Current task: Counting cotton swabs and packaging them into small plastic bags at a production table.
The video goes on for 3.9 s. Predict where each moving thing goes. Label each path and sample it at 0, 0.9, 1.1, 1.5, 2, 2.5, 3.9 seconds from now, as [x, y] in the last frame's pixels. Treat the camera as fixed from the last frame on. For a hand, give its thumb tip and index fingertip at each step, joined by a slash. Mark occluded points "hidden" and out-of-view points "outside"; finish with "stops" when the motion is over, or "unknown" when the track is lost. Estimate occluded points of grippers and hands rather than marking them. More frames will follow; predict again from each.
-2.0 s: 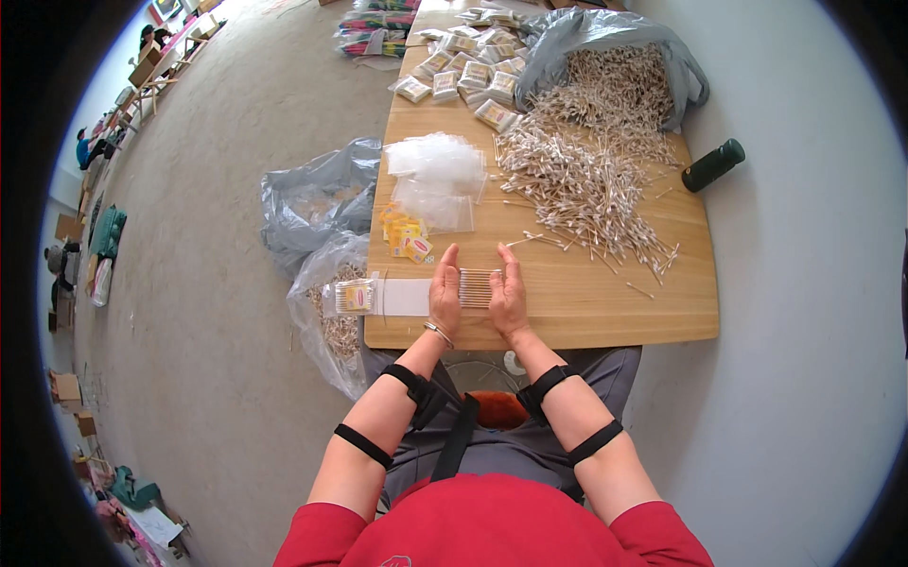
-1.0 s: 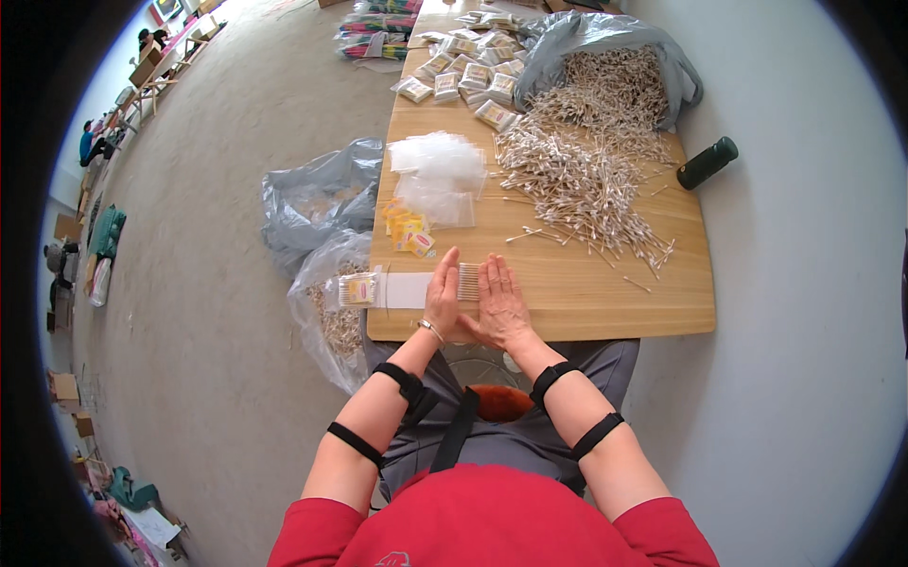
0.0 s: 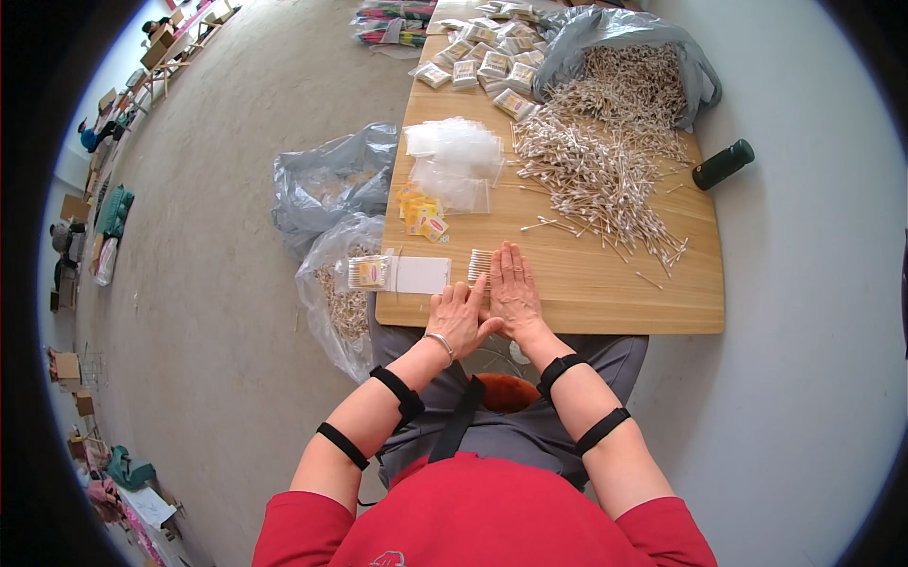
row of cotton swabs: [485, 268] [484, 267] [485, 268] [486, 268] [486, 269] [487, 274] [471, 284]
left hand: [499, 322]/[481, 278] [501, 310]/[482, 268] [499, 306]/[482, 266] [495, 295]/[480, 261] [486, 290]/[479, 257] [482, 290]/[480, 258] [452, 260]/[462, 244]

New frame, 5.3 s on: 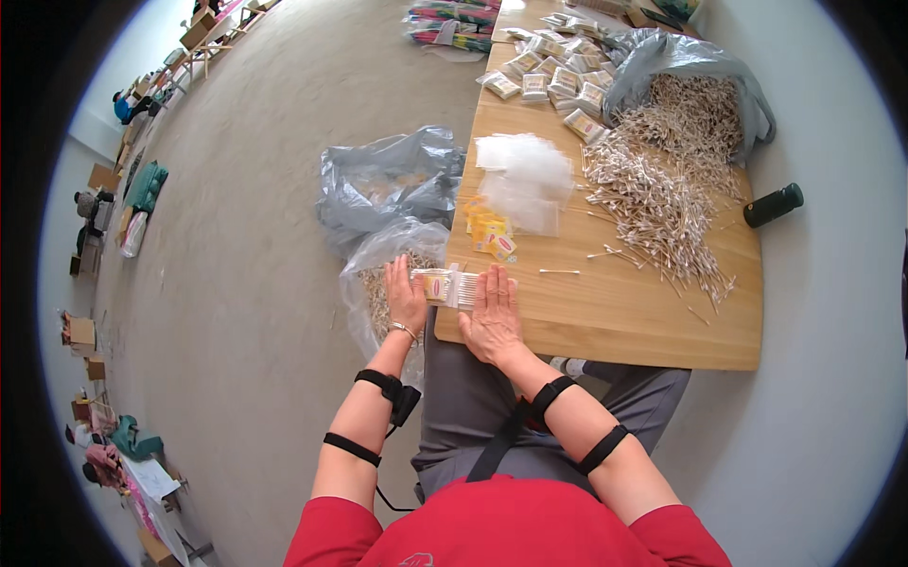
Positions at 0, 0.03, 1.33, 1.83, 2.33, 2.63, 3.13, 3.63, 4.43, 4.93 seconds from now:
row of cotton swabs: [468, 289] [471, 288] [445, 286] hidden hidden hidden hidden hidden hidden hidden
single cotton swab: [559, 271] [559, 271] [559, 271] [559, 271] [559, 271] [559, 271] [583, 311] [585, 308] hidden hidden
left hand: [424, 272]/[409, 251] [419, 271]/[402, 252] [402, 260]/[434, 250] [414, 259]/[443, 252] [418, 267]/[414, 254] [520, 277]/[525, 252] [567, 311]/[573, 309] [567, 306]/[573, 290] [575, 309]/[581, 301] [571, 311]/[579, 303]
right hand: [464, 316]/[490, 272] [463, 316]/[489, 272] [462, 270]/[478, 242] [438, 272]/[456, 243] [497, 269]/[491, 239] [606, 262]/[610, 251] [621, 294]/[627, 282] [614, 281]/[622, 270] [590, 291]/[590, 287] [611, 273]/[616, 268]

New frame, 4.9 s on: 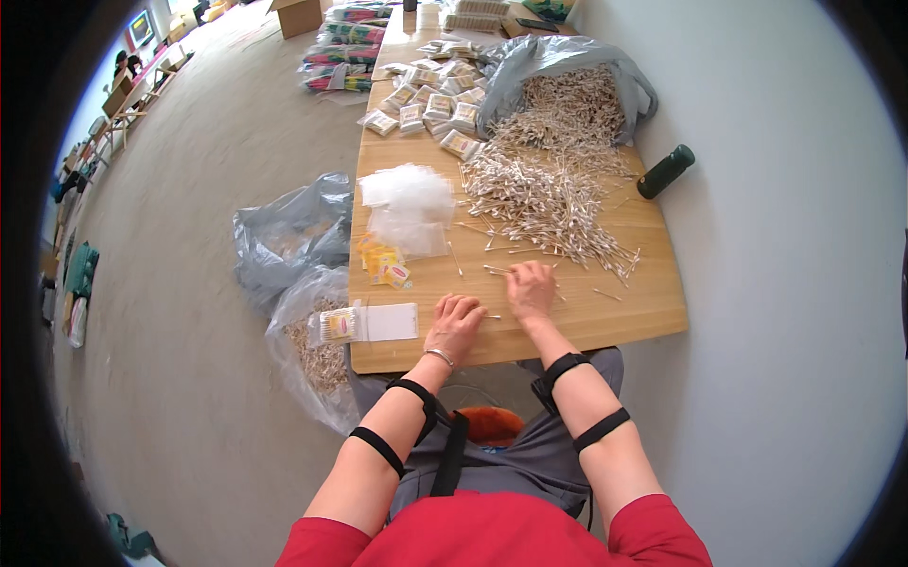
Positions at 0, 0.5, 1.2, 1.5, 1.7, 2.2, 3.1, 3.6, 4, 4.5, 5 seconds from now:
left hand: [477, 321]/[482, 311] [477, 319]/[476, 297] [478, 318]/[476, 301] [477, 320]/[475, 304] [477, 320]/[474, 305] [473, 318]/[470, 303] [474, 301]/[469, 290] [484, 308]/[482, 313] [494, 397]/[500, 389] [465, 319]/[463, 307] [470, 319]/[465, 300]
right hand: [509, 276]/[512, 270] [486, 291]/[487, 289] [501, 288]/[502, 284] [491, 294]/[492, 289] [478, 283]/[480, 279] [466, 287]/[469, 279] [487, 301]/[489, 300] [495, 313]/[495, 315] [507, 299]/[506, 307] [501, 299]/[506, 295] [482, 289]/[488, 282]

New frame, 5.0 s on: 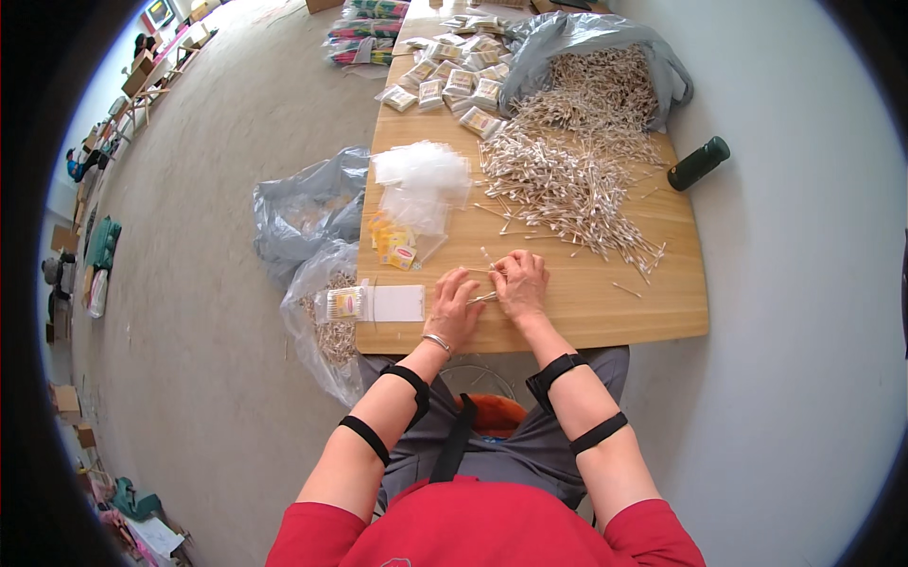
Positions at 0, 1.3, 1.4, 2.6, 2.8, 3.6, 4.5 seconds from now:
left hand: [479, 304]/[475, 284] [478, 299]/[471, 274] [478, 299]/[470, 272] [479, 303]/[476, 278] [482, 300]/[470, 266] [452, 294]/[448, 262] [451, 291]/[443, 260]
right hand: [494, 273]/[501, 266] [499, 262]/[498, 260] [504, 259]/[503, 258] [541, 262]/[538, 257] [509, 265]/[503, 265] [466, 330]/[482, 282] [469, 315]/[477, 272]

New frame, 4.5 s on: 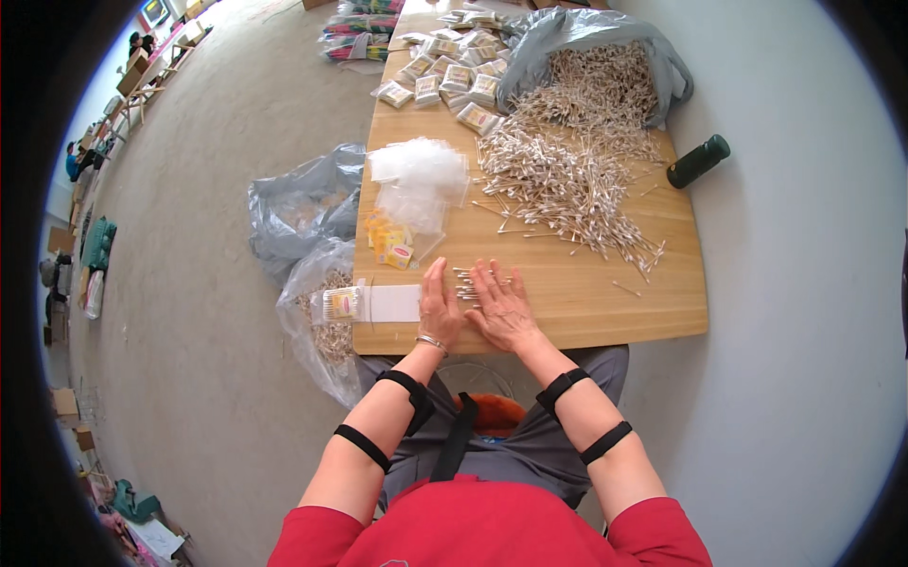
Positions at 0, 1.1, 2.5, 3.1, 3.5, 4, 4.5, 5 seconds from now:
left hand: [448, 289]/[441, 259] [435, 263]/[441, 246] [435, 264]/[441, 245] unknown
right hand: [467, 313]/[475, 270] [480, 290]/[496, 249] [483, 265]/[489, 242] [456, 317]/[480, 266] [460, 321]/[482, 264] [459, 312]/[482, 263] stops

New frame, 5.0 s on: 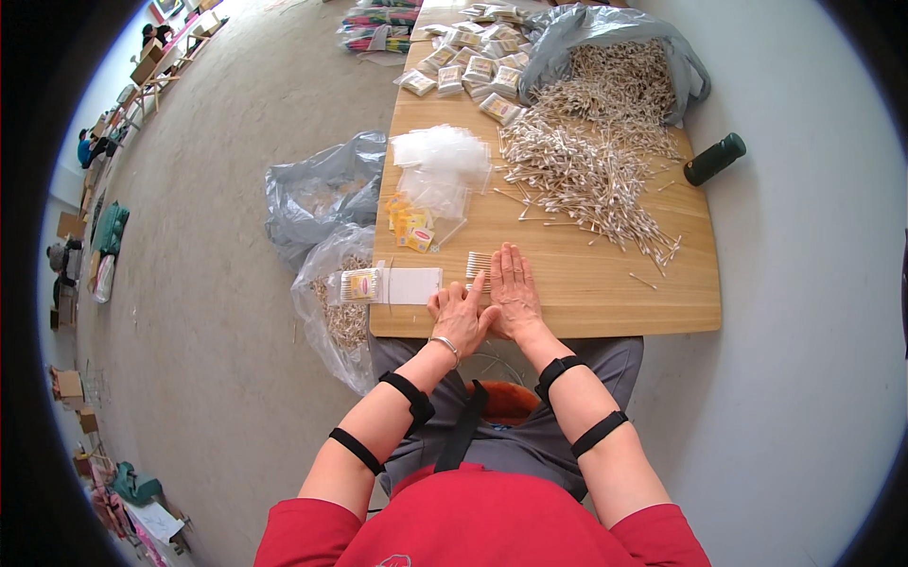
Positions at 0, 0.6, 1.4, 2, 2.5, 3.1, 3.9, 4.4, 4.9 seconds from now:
row of cotton swabs: [482, 271] [484, 272] [484, 272] [485, 275] [485, 277] [476, 281] [463, 287] [412, 285] [405, 284]
left hand: [495, 311]/[480, 275] [496, 303]/[482, 269] [497, 299]/[481, 265] [494, 294]/[480, 263] [491, 291]/[477, 260] [469, 250]/[467, 242] [446, 264]/[456, 249] [396, 266]/[406, 253] [360, 268]/[349, 249]

